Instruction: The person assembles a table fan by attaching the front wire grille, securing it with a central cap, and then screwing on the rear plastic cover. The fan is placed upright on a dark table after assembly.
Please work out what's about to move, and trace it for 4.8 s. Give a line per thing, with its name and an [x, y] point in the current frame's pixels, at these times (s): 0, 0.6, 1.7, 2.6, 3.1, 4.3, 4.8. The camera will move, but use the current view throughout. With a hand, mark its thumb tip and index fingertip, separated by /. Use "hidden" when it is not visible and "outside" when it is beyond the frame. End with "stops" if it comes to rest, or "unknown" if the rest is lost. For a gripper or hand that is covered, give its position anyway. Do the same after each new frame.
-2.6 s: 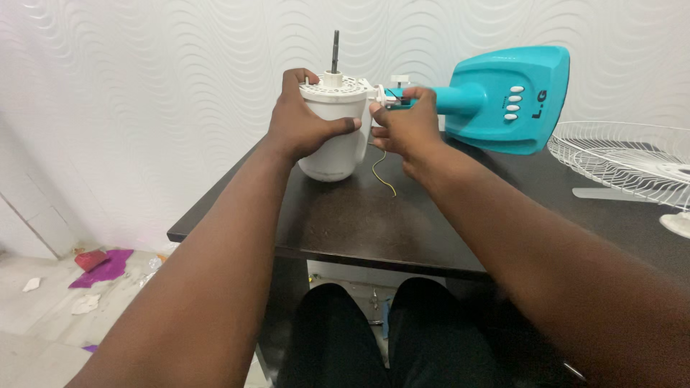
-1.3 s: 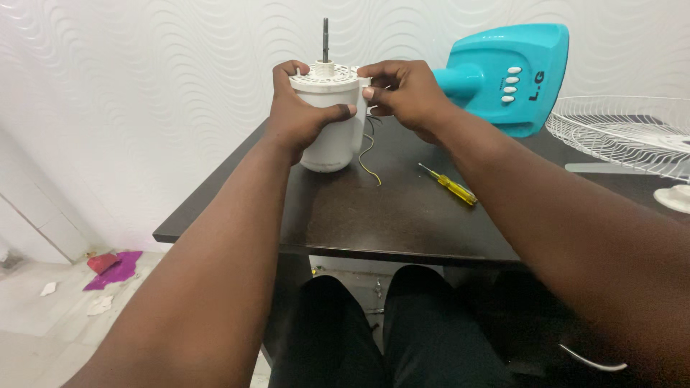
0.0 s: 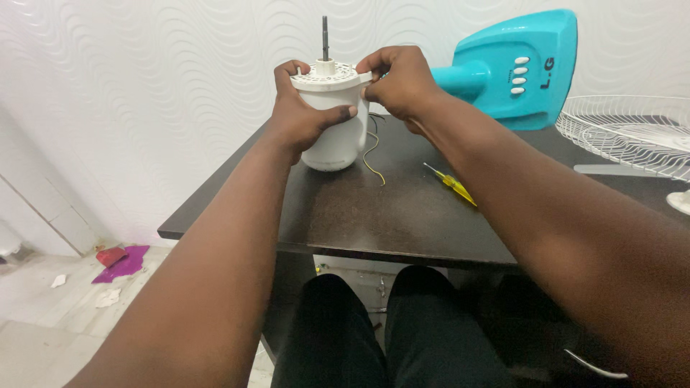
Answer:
left hand: [352, 113]/[305, 68] [340, 83]/[298, 66] [308, 71]/[297, 63] [298, 37]/[301, 62] [340, 54]/[326, 74] [345, 55]/[336, 73] [343, 55]/[335, 72]
right hand: [364, 97]/[361, 76] [360, 90]/[359, 73] [361, 85]/[351, 68] [347, 95]/[372, 41] [349, 96]/[362, 65] [355, 89]/[361, 74] [353, 89]/[359, 78]

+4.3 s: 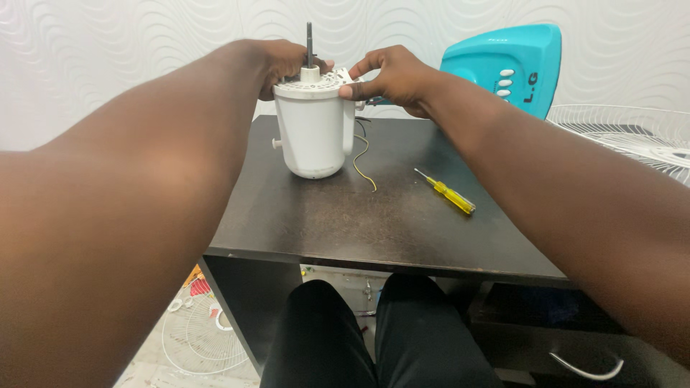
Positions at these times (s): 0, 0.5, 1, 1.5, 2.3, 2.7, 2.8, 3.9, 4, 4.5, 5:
table fan body with white motor and teal base: [431, 91] [426, 92] [428, 91] [428, 90] [426, 87] [430, 82] [430, 81] [424, 84] [425, 86] [417, 86] [395, 105]
left hand: [332, 61]/[323, 78] [330, 60]/[322, 77] [332, 64]/[320, 83] [321, 67]/[319, 90] [283, 68]/[306, 68] [285, 68]/[307, 69] [286, 69]/[306, 69] [276, 69]/[299, 62] [276, 69]/[299, 63] [275, 70]/[296, 63] [268, 72]/[288, 64]
right hand: [343, 95]/[349, 80] [340, 95]/[346, 84] [339, 85]/[347, 86] [333, 83]/[356, 61] [338, 102]/[347, 77] [344, 142]/[345, 74] [344, 143]/[343, 74] [365, 131]/[354, 64] [379, 110]/[377, 57] [379, 99]/[377, 75] [376, 91]/[370, 81]

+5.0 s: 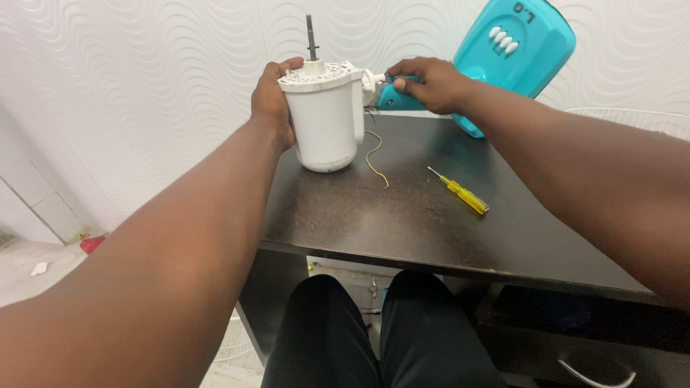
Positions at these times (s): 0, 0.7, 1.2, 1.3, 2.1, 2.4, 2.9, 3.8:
table fan body with white motor and teal base: [415, 99] [424, 94] stops
white wire fan grille: [643, 123] [643, 123] [643, 123] [643, 123] [643, 123] [643, 123] [643, 123] outside
left hand: [284, 65]/[305, 56] [287, 64]/[310, 56] [294, 63]/[308, 62] [294, 64]/[307, 65] [295, 22]/[292, 13] outside [546, 71]/[552, 43] [566, 129]/[586, 100]
right hand: [395, 85]/[389, 74] [396, 97]/[391, 74] [427, 131]/[437, 102] [427, 137]/[439, 109] [441, 133]/[450, 125] [452, 130]/[455, 130] [540, 121]/[537, 112] [666, 162]/outside

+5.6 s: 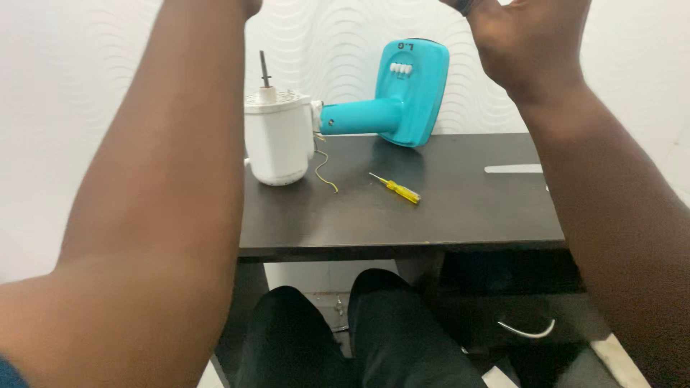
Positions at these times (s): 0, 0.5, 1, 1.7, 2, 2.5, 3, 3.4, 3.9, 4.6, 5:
white wire fan grille: hidden [268, 52] [268, 79] [267, 95] [267, 98] [264, 104] [266, 102] [266, 101] [274, 100] stops
left hand: outside [114, 9]/[131, 31] [122, 47]/[135, 70] [121, 71]/[136, 93] [113, 74]/[133, 98] [102, 78]/[134, 105] [103, 72]/[134, 102] [104, 68]/[133, 90] [112, 73]/[138, 92] [115, 78]/[147, 98] [112, 66]/[136, 110]
right hand: [461, 3]/[466, 1] [360, 71]/[378, 52] [359, 92]/[374, 65] [354, 118]/[371, 91] [337, 123]/[354, 98] [316, 131]/[332, 102] [309, 129]/[332, 99] [312, 132]/[334, 101] [406, 49]/[417, 60] [392, 75]/[395, 86] [389, 82]/[396, 93]

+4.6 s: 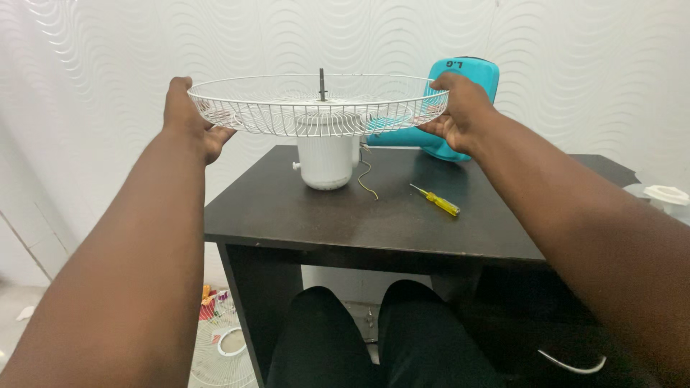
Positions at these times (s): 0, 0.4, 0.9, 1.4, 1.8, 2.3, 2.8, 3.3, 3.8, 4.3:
left hand: [184, 82]/[207, 100] [184, 71]/[197, 111] [193, 75]/[206, 93] [189, 71]/[207, 92] [194, 59]/[216, 77] [190, 67]/[207, 85] [196, 73]/[204, 90] [194, 76]/[195, 99] [196, 90]/[200, 111] [189, 128]/[223, 145]
right hand: [436, 84]/[436, 94] [432, 91]/[437, 102] [436, 95]/[432, 99] [440, 99]/[438, 100] [441, 87]/[439, 97] [440, 82]/[444, 98] [442, 74]/[448, 88] [440, 84]/[443, 93] [439, 80]/[440, 95] [459, 87]/[454, 103]

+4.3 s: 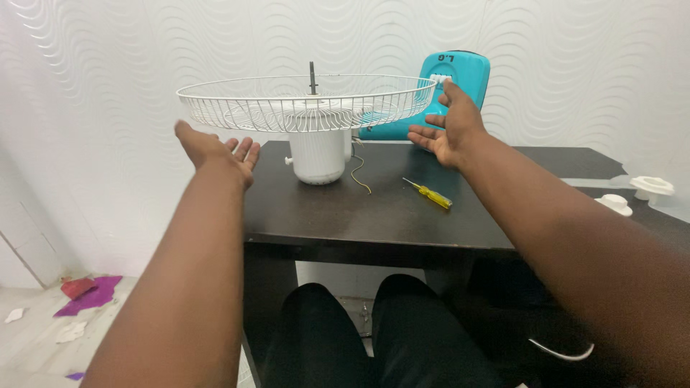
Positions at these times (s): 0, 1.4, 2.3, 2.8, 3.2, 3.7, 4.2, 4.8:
small white plastic nut: hidden hidden [559, 152] [504, 78] [455, 68] [392, 54] [347, 58] [307, 63]
left hand: [177, 123]/[212, 141] [471, 153]/[480, 158] [476, 150]/[481, 158] [495, 82]/[494, 88] [456, 49]/[450, 59] [385, 49]/[375, 54] [326, 59]/[317, 59] [310, 105]/[306, 100]
right hand: [449, 81]/[445, 98] [609, 180]/[631, 175] [542, 159]/[567, 151] [493, 86]/[498, 88] [450, 57]/[457, 55] [389, 63]/[393, 51] [357, 66]/[364, 62] [315, 69]/[316, 65]

